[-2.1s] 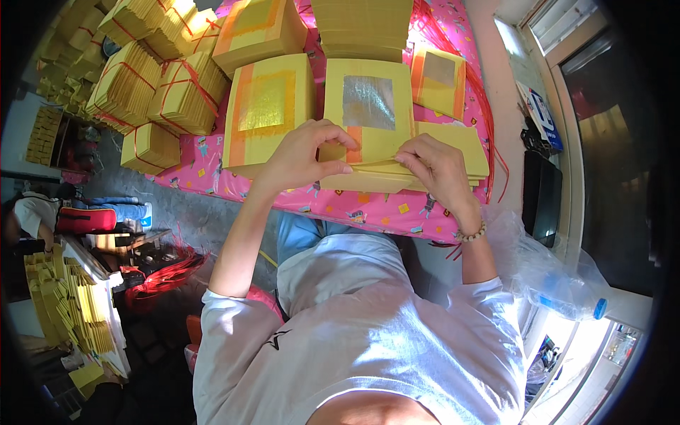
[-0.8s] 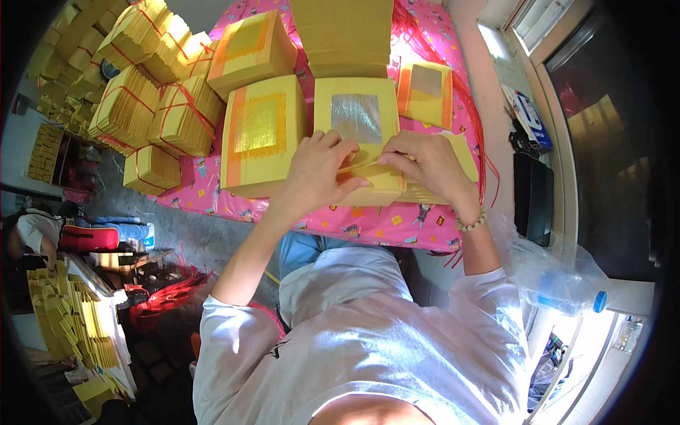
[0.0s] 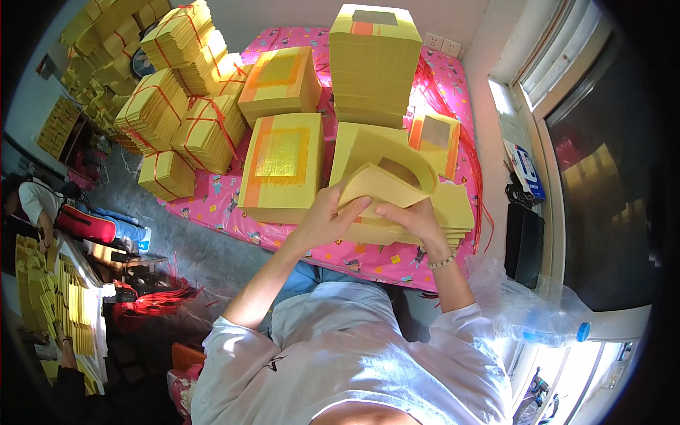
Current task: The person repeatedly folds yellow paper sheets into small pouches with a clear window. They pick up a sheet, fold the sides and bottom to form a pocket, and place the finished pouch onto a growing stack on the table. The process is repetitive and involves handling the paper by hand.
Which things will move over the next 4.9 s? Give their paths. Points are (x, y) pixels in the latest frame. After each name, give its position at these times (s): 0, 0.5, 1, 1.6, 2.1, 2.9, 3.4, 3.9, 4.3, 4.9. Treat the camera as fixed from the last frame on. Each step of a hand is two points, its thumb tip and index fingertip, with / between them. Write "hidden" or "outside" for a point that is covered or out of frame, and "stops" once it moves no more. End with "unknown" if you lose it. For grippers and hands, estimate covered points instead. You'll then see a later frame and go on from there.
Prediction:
yellow paper sheets with silver foil square: (391, 178) (388, 169) (386, 171) (391, 173) (393, 184) (383, 169) (383, 167) (391, 191) (386, 199) (376, 204)
left hand: (371, 201)/(369, 181) (379, 184)/(373, 157) (374, 157)/(377, 147) (374, 165)/(377, 144) (369, 182)/(369, 165) (373, 148)/(374, 149) (368, 145)/(367, 149) (369, 182)/(369, 171) (367, 187)/(368, 176) (363, 183)/(368, 172)
right hand: (375, 210)/(384, 167) (384, 179)/(396, 155) (395, 159)/(395, 149) (391, 178)/(409, 151) (386, 197)/(406, 162) (388, 153)/(390, 144) (391, 159)/(390, 148) (399, 195)/(404, 172) (408, 187)/(407, 170) (407, 192)/(400, 188)

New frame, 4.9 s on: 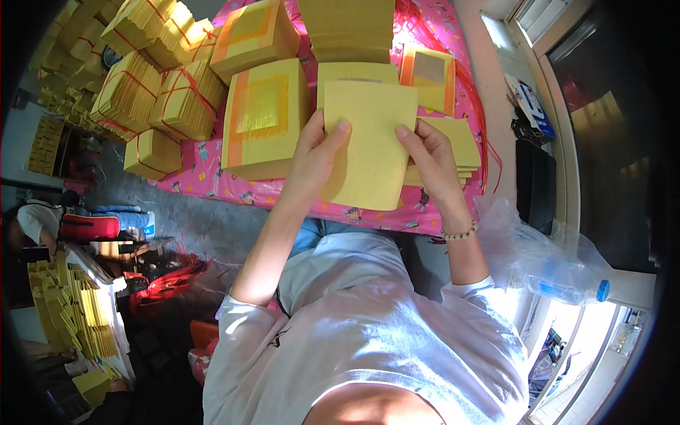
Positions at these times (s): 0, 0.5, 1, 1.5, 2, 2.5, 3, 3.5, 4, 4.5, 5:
yellow paper sheets with silver foil square: (368, 143) (374, 140) (384, 140) (384, 132) (407, 149) (418, 175) (456, 125) (444, 147) (430, 150) (439, 129) (439, 129)
yellow paper sheets with silver foil square: (357, 74) (357, 74) (357, 74) (357, 74) (357, 74) (357, 74) (357, 74) (357, 74) (357, 74) (357, 74) (355, 109)
left hand: (349, 122)/(354, 110) (354, 114)/(360, 108) (359, 118)/(366, 109) (356, 116)/(360, 103) (367, 135)/(369, 124) (378, 156)/(378, 143) (422, 107)/(418, 88) (411, 132)/(417, 119) (396, 139)/(400, 118) (334, 173)/(336, 145) (337, 166)/(331, 157)
right hand: (400, 126)/(393, 124) (395, 130)/(388, 132) (401, 154)/(392, 163) (397, 169)/(388, 174) (418, 164)/(411, 166) (426, 171)/(422, 163) (480, 140)/(489, 135) (453, 153)/(470, 135) (427, 164)/(442, 145) (403, 164)/(410, 141) (381, 162)/(380, 155)

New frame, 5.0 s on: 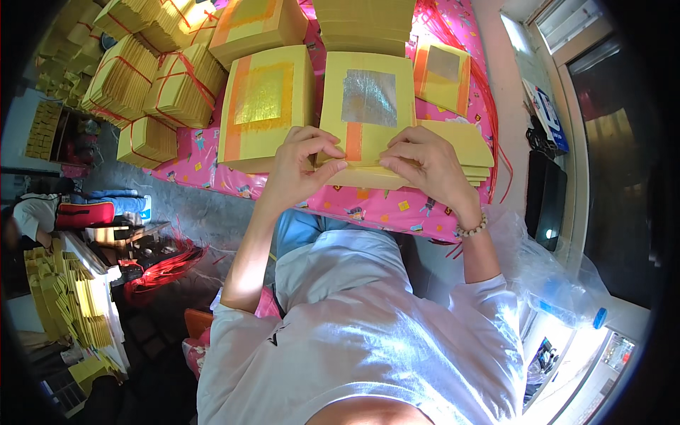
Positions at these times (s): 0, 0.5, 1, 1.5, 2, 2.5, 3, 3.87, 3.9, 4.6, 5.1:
yellow paper sheets with silver foil square: (369, 108) (368, 107) (368, 105) (378, 96) (384, 110) (397, 102) (401, 101) (396, 109) (397, 109) (389, 102) (389, 121)
left hand: (343, 166)/(336, 156) (343, 161)/(337, 158) (349, 165)/(343, 150) (340, 138)/(343, 116) (366, 131)/(334, 91) (387, 118)/(376, 82) (385, 101)/(382, 78) (373, 118)/(363, 92) (374, 116)/(363, 91) (371, 90)/(372, 77) (368, 117)/(363, 95)
right hand: (391, 165)/(390, 157) (391, 160)/(393, 155) (390, 157)/(396, 151) (407, 127)/(440, 78) (376, 145)/(383, 101) (402, 101)/(411, 80) (403, 93)/(408, 77) (390, 128)/(397, 103) (391, 126)/(398, 101) (393, 90)/(400, 73) (407, 108)/(404, 96)

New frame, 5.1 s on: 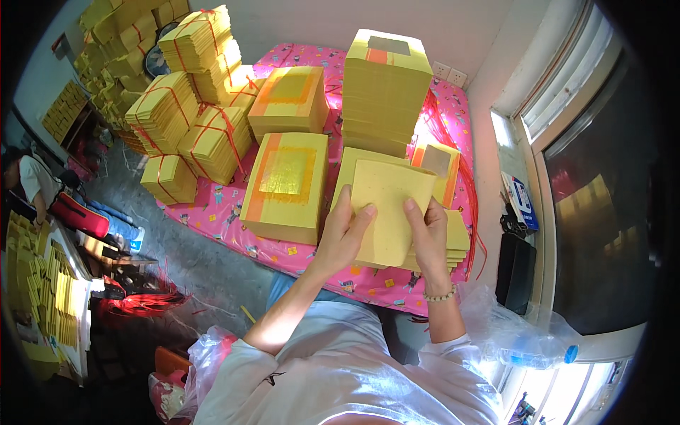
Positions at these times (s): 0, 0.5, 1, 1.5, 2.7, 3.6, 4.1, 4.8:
yellow paper sheets with silver foil square: (387, 210) (382, 218) (379, 208) (376, 193) (372, 206) (358, 198) (364, 222) (368, 213)
left hand: (373, 206)/(370, 188) (367, 212)/(366, 193) (363, 207)/(359, 185) (369, 179)/(370, 168) (362, 193)/(364, 177) (348, 186)/(345, 166) (357, 208)/(357, 185) (360, 198)/(362, 176)
right hand: (402, 201)/(401, 191) (398, 209)/(397, 197) (389, 210)/(391, 195) (392, 176)/(384, 175) (391, 206)/(383, 202) (378, 236)/(374, 235) (394, 216)/(392, 224) (372, 254)/(366, 252)

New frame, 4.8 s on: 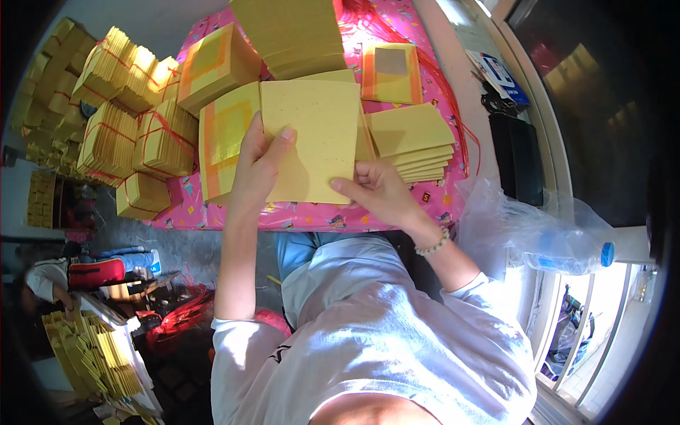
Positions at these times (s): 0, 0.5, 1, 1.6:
yellow paper sheets with silver foil square: (311, 140) (407, 112) (407, 134) (402, 147)
left hand: (292, 128)/(289, 105) (386, 104)/(377, 90) (383, 121)/(388, 103) (392, 127)/(407, 108)
right hand: (333, 182)/(331, 182) (444, 116)/(455, 108) (430, 141)/(440, 137) (405, 158)/(416, 139)

